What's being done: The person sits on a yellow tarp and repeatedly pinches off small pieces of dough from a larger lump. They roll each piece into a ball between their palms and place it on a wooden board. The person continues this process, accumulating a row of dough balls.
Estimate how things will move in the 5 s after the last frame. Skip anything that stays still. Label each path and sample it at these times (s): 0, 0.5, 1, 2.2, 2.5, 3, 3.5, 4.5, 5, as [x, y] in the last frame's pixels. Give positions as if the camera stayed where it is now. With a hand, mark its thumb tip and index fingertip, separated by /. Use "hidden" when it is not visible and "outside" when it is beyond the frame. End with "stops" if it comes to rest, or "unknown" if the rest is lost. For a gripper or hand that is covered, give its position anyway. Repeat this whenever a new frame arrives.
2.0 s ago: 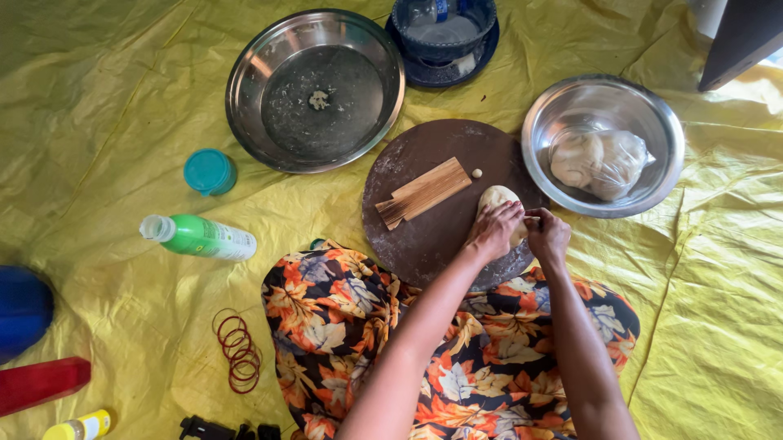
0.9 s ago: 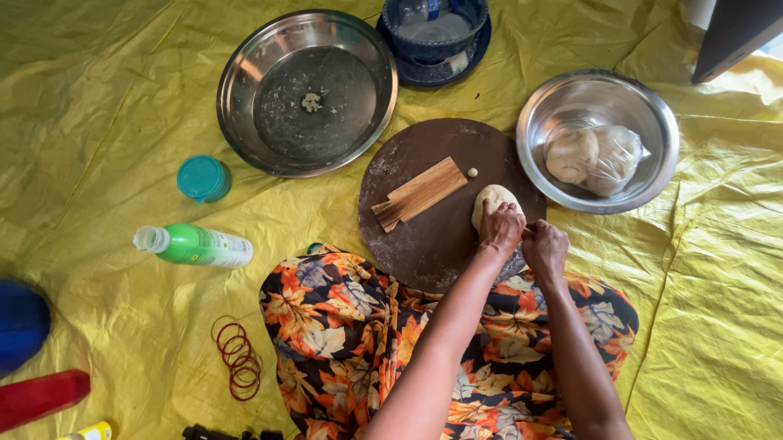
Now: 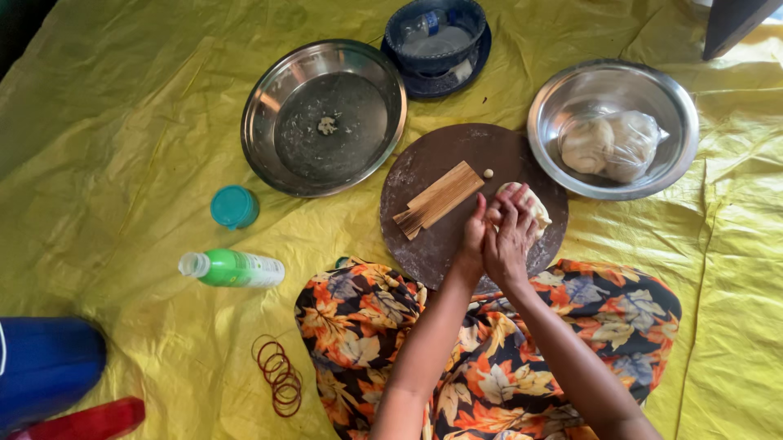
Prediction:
small dough ball: hidden hidden hidden [450, 234] [461, 228] [466, 233] [469, 234] [458, 239] [452, 231]
left hand: [475, 194]/[516, 184] [466, 174]/[495, 163] [448, 209]/[478, 207] [425, 218]/[449, 212] [452, 223]/[465, 222] [465, 238]/[464, 235] [467, 240]/[468, 234] [461, 236]/[463, 229] [433, 218]/[457, 218]
right hand: [490, 223]/[502, 198] [483, 201]/[497, 174] [458, 200]/[465, 175] [455, 243]/[447, 226] [466, 228]/[463, 218] [465, 243]/[462, 229] [464, 241]/[467, 225] [508, 216]/[503, 217] [507, 213]/[517, 206]

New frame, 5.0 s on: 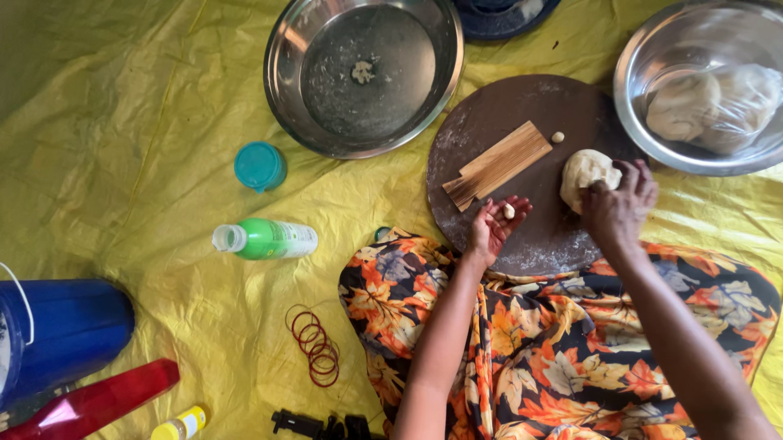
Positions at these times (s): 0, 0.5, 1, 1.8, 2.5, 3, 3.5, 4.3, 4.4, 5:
large dough lump: [590, 180] [600, 185] [600, 185] [600, 185] [600, 185] [600, 185] [600, 185] [599, 184] [599, 184] [606, 183]
small dough ball: [509, 211] hidden hidden [509, 205] [524, 211] [522, 211] [530, 214] [508, 213] [507, 211] hidden
left hand: [488, 197]/[515, 197] [464, 224]/[513, 184] [457, 196]/[489, 175] [506, 206]/[513, 190] [516, 206]/[528, 204] [513, 204]/[524, 209] [528, 217]/[527, 209] [500, 200]/[518, 197] [497, 197]/[518, 195] [454, 229]/[514, 181]
right hand: [578, 194]/[590, 186] [456, 234]/[470, 191] [464, 253]/[479, 209] [527, 218]/[519, 198] [533, 211]/[527, 200] [534, 216]/[529, 202] [534, 225]/[534, 210] [621, 186]/[634, 154] [611, 192]/[614, 158] [451, 238]/[463, 196]

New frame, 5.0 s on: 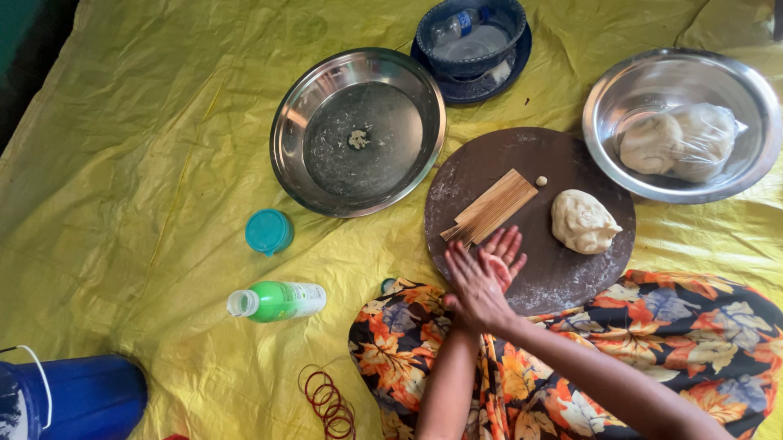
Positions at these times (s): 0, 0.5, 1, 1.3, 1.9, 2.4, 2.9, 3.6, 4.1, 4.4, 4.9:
small dough ball: hidden hidden hidden hidden hidden hidden [483, 249] [510, 253] [547, 235] [558, 233] [548, 239]
left hand: [447, 282]/[495, 232] [455, 247]/[485, 225] [461, 247]/[486, 225] [469, 249]/[510, 229] [459, 255]/[498, 223] [452, 247]/[482, 221] [455, 246]/[484, 230] [490, 250]/[504, 242] [538, 232]/[542, 232] [547, 232]/[545, 226] [541, 231]/[539, 229]
right hand: [447, 292]/[453, 250] [466, 297]/[461, 248] [486, 257]/[488, 217] [458, 272]/[467, 230] [467, 311]/[463, 257] [475, 296]/[473, 249] [512, 233]/[514, 204] [511, 252]/[506, 240] [550, 242]/[547, 232] [560, 248]/[554, 230] [567, 244]/[566, 236]

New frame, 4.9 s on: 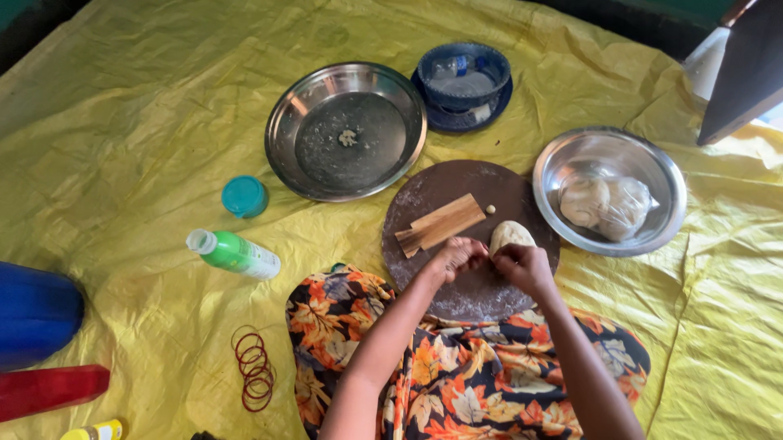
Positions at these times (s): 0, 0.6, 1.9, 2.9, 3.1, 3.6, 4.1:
small dough ball: [487, 254] [479, 245] hidden hidden [491, 212] [452, 247] [479, 251]
left hand: [484, 248]/[484, 248] [470, 232]/[491, 239] [463, 235]/[471, 220] [428, 244]/[433, 240] [430, 243]/[434, 239] [430, 236]/[447, 236] [472, 231]/[498, 225]
right hand: [498, 257]/[500, 251] [522, 233]/[530, 226] [476, 228]/[474, 216] [487, 204]/[483, 197] [492, 209]/[492, 185] [459, 260]/[457, 245] [490, 238]/[502, 217]

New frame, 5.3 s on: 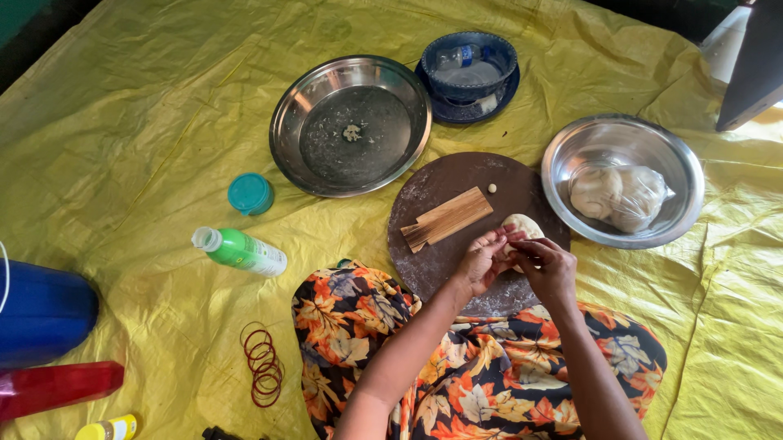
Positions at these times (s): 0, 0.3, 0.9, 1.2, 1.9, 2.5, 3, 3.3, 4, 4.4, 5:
large dough lump: [522, 237] [522, 237] [522, 237] [522, 237] [513, 242] [512, 245] [513, 247] [520, 246] [516, 250] stops
small dough ball: [509, 248] [510, 253] [507, 261] [509, 262] hidden hidden [494, 217] stops
small dough ball: hidden hidden hidden hidden hidden hidden hidden hidden hidden [547, 254] [600, 267]
left hand: [502, 236]/[515, 228] [502, 243]/[511, 252] [503, 266]/[503, 260] [505, 265]/[506, 263] [479, 232]/[485, 232] [486, 192]/[494, 198] [499, 236]/[500, 227] [520, 261]/[513, 228] [519, 258]/[518, 239] [521, 258]/[519, 247] [525, 259]/[519, 236]
right hand: [516, 254]/[515, 241] [519, 256]/[518, 246] [510, 268]/[512, 251] [513, 270]/[516, 254] [518, 239]/[525, 232] [522, 239]/[523, 238] [523, 236]/[526, 232] [542, 230]/[540, 227] [524, 262]/[535, 247] [542, 251]/[542, 250] [606, 271]/[601, 247]

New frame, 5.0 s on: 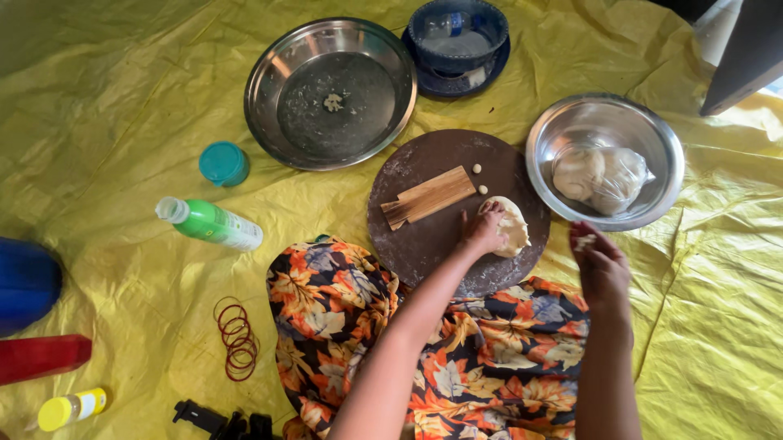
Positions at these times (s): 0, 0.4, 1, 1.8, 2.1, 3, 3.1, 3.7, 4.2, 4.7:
small dough ball: [584, 242] hidden hidden hidden [494, 230] [505, 236] [505, 233] [510, 239] [509, 241] [492, 237]
left hand: [510, 233]/[506, 211] [505, 199]/[523, 199] [505, 187]/[529, 171] [508, 220]/[538, 222] [485, 216]/[511, 219] [489, 216]/[501, 217] [495, 222]/[506, 226] [507, 240]/[507, 237] [507, 244]/[507, 239] [494, 232]/[498, 229]
right hand: [589, 247]/[586, 223] [488, 222]/[503, 200] [481, 242]/[496, 194] [518, 210]/[535, 171] [537, 203]/[540, 186] [513, 238]/[514, 227] [514, 236]/[515, 224] [512, 245]/[513, 234] [510, 246]/[512, 237] [535, 227]/[526, 227]

